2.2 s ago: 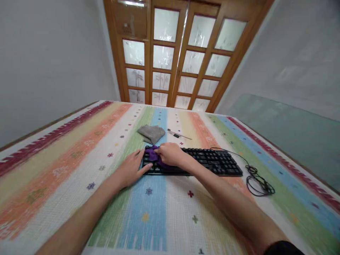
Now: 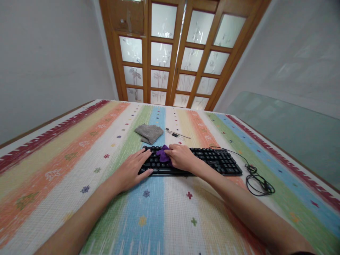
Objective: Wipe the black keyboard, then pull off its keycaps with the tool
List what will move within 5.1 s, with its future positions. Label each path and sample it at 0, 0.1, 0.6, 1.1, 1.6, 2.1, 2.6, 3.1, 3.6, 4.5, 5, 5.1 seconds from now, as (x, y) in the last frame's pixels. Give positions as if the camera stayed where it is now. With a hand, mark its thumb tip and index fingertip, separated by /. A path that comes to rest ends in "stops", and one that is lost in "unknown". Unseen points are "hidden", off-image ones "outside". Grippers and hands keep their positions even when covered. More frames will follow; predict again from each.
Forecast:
purple cleaning cloth: (164, 154) (166, 155) (171, 156) (171, 155) (173, 155) (179, 157) (188, 158) (194, 159) (195, 160) (182, 158) stops
right hand: (170, 156)/(167, 156) (172, 156)/(169, 156) (177, 156)/(171, 156) (177, 156)/(173, 156) (180, 158)/(176, 157) (186, 157)/(178, 156) (195, 158)/(185, 155) (201, 159)/(191, 156) (198, 156)/(192, 156) (184, 155)/(181, 155) stops

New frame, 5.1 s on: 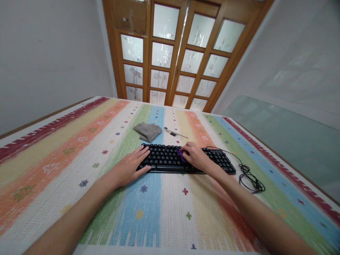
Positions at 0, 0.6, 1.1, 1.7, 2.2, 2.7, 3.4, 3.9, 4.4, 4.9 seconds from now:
purple cleaning cloth: (182, 154) (194, 153) (198, 150) (140, 160) (147, 157) (153, 157) (159, 158) (162, 157) (166, 158) (167, 158)
right hand: (184, 152)/(180, 154) (195, 151)/(193, 153) (200, 145)/(196, 144) (140, 156)/(138, 156) (151, 155)/(147, 156) (158, 155)/(153, 156) (163, 156)/(158, 157) (166, 156)/(162, 157) (170, 157)/(164, 157) (170, 157)/(166, 157)

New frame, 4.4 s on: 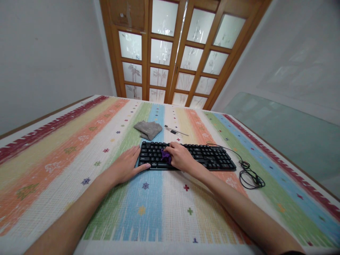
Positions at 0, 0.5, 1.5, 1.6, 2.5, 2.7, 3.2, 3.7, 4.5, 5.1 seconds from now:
purple cleaning cloth: (166, 155) (167, 156) (176, 157) (180, 158) (193, 160) (188, 161) (156, 162) (144, 159) (158, 162) (171, 163)
right hand: (171, 155)/(165, 154) (171, 155)/(167, 154) (181, 156)/(175, 156) (184, 157)/(178, 156) (196, 156)/(191, 157) (188, 154)/(186, 156) (158, 154)/(153, 155) (144, 160)/(141, 159) (160, 164)/(157, 164) (174, 164)/(169, 164)

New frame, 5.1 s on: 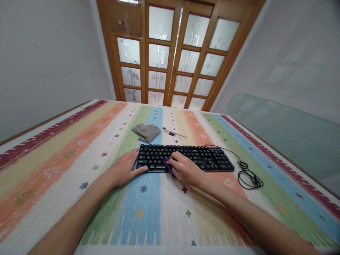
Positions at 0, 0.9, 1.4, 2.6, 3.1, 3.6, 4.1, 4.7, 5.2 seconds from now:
purple cleaning cloth: (169, 165) (188, 165) (204, 164) (149, 171) (183, 168) (192, 168) (196, 168) (199, 166) (200, 166)
left hand: (147, 168)/(143, 152) (147, 169)/(143, 153) (147, 168)/(142, 153) (144, 175)/(142, 152) unknown
right hand: (172, 166)/(167, 167) (190, 161)/(185, 165) (208, 161)/(204, 165) (149, 172)/(149, 173) (185, 169)/(182, 171) (195, 166)/(191, 170) (199, 166)/(196, 171) (202, 165)/(199, 169) (204, 164)/(200, 169)

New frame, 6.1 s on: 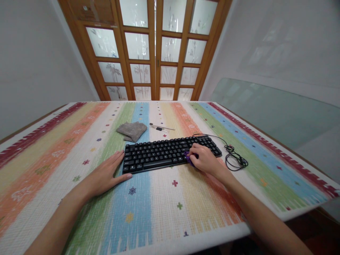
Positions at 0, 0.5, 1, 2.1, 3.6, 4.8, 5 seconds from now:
purple cleaning cloth: (189, 157) (188, 156) (193, 157) (215, 148) (174, 148) (174, 153) (177, 152)
black wired keyboard: (174, 153) (174, 153) (174, 153) (172, 154) (148, 162) stops
left hand: (129, 176)/(127, 153) (130, 175)/(128, 153) (131, 175)/(126, 154) (128, 161)/(129, 155) (138, 178)/(139, 156) stops
right hand: (192, 155)/(190, 160) (191, 154)/(191, 159) (195, 152)/(197, 160) (217, 144)/(216, 152) (177, 145)/(174, 151) (175, 149)/(173, 154) (179, 149)/(178, 154)

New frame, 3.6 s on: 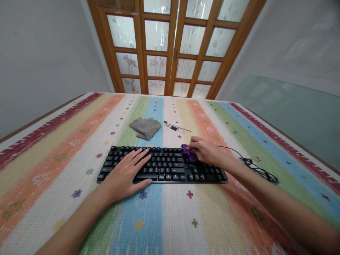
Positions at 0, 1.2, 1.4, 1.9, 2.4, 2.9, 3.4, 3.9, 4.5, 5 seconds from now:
purple cleaning cloth: (190, 152) (190, 158) (193, 158) (191, 156) (187, 163) (199, 165) (188, 170) (201, 176) (187, 178) (189, 179)
right hand: (194, 150)/(190, 156) (192, 154)/(189, 159) (195, 154)/(195, 161) (192, 151)/(190, 155) (196, 161)/(190, 165) (202, 159)/(201, 163) (195, 168)/(190, 174) (203, 170)/(202, 176) (186, 170)/(188, 175) (192, 179)/(191, 185)

